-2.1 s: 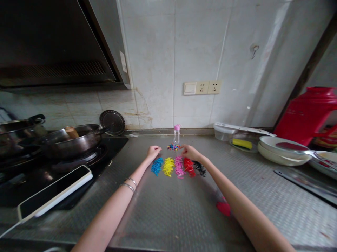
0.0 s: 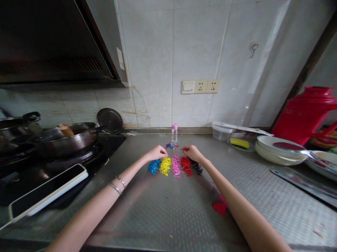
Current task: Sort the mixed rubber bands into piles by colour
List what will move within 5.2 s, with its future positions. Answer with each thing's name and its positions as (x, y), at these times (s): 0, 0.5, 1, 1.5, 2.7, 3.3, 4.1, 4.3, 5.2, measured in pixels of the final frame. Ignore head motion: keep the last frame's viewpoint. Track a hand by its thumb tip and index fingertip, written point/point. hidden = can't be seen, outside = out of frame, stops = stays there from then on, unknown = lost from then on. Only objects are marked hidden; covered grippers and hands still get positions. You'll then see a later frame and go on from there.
black rubber band: hidden hidden (175, 147) (174, 147) (188, 155) hidden hidden hidden hidden
left hand: (168, 156)/(168, 157) (160, 153)/(160, 153) (158, 151)/(158, 153) (158, 152)/(158, 153) (157, 150)/(157, 152) (165, 147)/(164, 147) stops
right hand: (184, 152)/(180, 151) (184, 151)/(181, 150) (177, 148)/(174, 148) (176, 148)/(175, 148) (190, 155)/(187, 155) stops

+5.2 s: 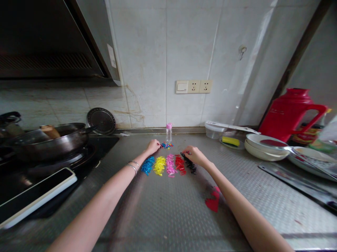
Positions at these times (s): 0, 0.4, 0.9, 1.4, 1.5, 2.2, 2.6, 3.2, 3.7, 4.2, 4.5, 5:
yellow rubber band: hidden hidden hidden hidden hidden hidden hidden (172, 145) (174, 144) (154, 155) hidden hidden
left hand: (161, 145)/(161, 146) (156, 143)/(157, 144) (163, 147)/(164, 148) (160, 149)/(161, 150) (155, 147)/(155, 148) (151, 146)/(151, 149) stops
right hand: (186, 154)/(182, 154) (187, 153)/(183, 154) (188, 153)/(184, 154) (188, 154)/(184, 154) (188, 154)/(184, 154) (187, 150)/(183, 150) (181, 146)/(178, 145) (174, 145)/(175, 147) (175, 144)/(175, 145) (155, 155)/(154, 154) (160, 153)/(158, 152) (182, 153)/(180, 153)

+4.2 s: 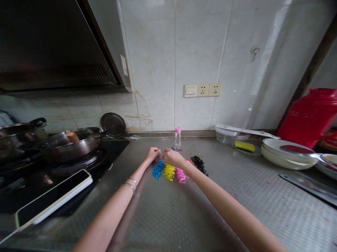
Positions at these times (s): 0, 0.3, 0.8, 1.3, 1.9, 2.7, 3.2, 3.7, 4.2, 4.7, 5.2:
yellow rubber band: hidden hidden hidden hidden hidden hidden hidden (178, 152) (179, 151) (172, 158) hidden
left hand: (160, 150)/(160, 154) (160, 151)/(160, 154) (161, 151)/(161, 152) (165, 152)/(166, 151) (174, 148)/(175, 149) (173, 145)/(174, 146) (164, 146)/(165, 147) (165, 148)/(166, 149) (165, 148)/(165, 149) (167, 149)/(168, 148) (169, 151)/(170, 150)
right hand: (165, 159)/(164, 158) (170, 158)/(168, 156) (193, 158)/(190, 158) (199, 158)/(196, 157) (202, 155)/(200, 154) (203, 155)/(201, 153) (190, 152)/(186, 151) (181, 153)/(179, 153) (180, 152)/(179, 153) (174, 159)/(172, 159) (185, 152)/(182, 152)

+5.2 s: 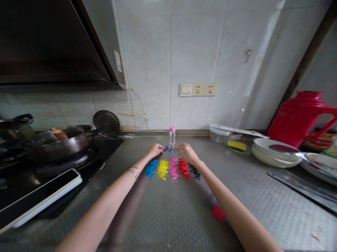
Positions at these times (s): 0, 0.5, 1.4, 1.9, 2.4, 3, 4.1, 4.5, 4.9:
yellow rubber band: hidden hidden hidden hidden (175, 150) (177, 150) (159, 154) hidden hidden
left hand: (163, 150)/(164, 150) (162, 148)/(164, 148) (169, 146)/(169, 147) (152, 145)/(152, 145) (152, 145)/(153, 146) (153, 145)/(153, 147) (153, 146)/(153, 150) (153, 146)/(154, 149) (158, 150)/(159, 150)
right hand: (179, 151)/(176, 151) (187, 149)/(185, 148) (191, 148)/(189, 147) (185, 152)/(183, 150) (177, 151)/(176, 150) (178, 150)/(178, 150) (161, 154)/(160, 154) (165, 155)/(163, 154) (188, 152)/(185, 151)

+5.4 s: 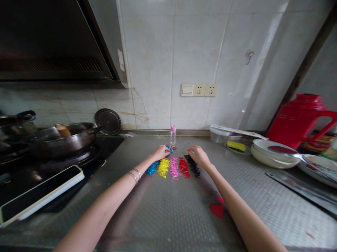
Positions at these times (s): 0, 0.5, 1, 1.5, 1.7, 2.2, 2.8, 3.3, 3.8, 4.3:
blue rubber band: (170, 152) (169, 150) (153, 156) hidden hidden hidden hidden hidden hidden hidden
left hand: (170, 153)/(170, 153) (169, 152)/(170, 152) (154, 155)/(154, 155) (149, 156)/(151, 156) (146, 153)/(149, 152) (144, 154)/(148, 152) (144, 155)/(148, 153) (144, 155)/(148, 153) (144, 155)/(147, 153) (149, 152)/(152, 152)
right hand: (191, 152)/(188, 151) (191, 153)/(188, 153) (189, 154)/(187, 154) (188, 154)/(185, 154) (183, 152)/(181, 152) (174, 151)/(174, 151) (176, 149)/(176, 149) (170, 157)/(168, 157) (184, 154)/(182, 153) (188, 153)/(187, 153)

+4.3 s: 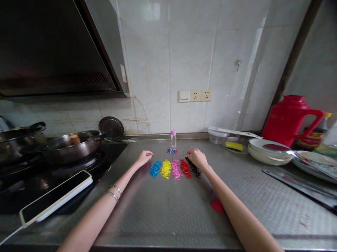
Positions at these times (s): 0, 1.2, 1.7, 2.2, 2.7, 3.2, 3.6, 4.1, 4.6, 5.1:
red rubber band: hidden hidden hidden hidden hidden (174, 152) (176, 152) (178, 151) (183, 159) hidden
left hand: (152, 156)/(154, 155) (171, 152)/(172, 153) (175, 152)/(176, 154) (159, 149)/(160, 153) (159, 150)/(160, 155) (159, 150)/(160, 155) (159, 150)/(160, 155) (159, 150)/(160, 155) (159, 150)/(160, 155) (164, 152)/(165, 151)
right hand: (188, 155)/(188, 155) (189, 154)/(188, 155) (189, 154)/(189, 154) (189, 154)/(188, 154) (182, 153)/(181, 152) (176, 153)/(177, 153) (178, 152)/(179, 153) (181, 152)/(180, 152) (186, 158)/(185, 158) (187, 155)/(185, 155)

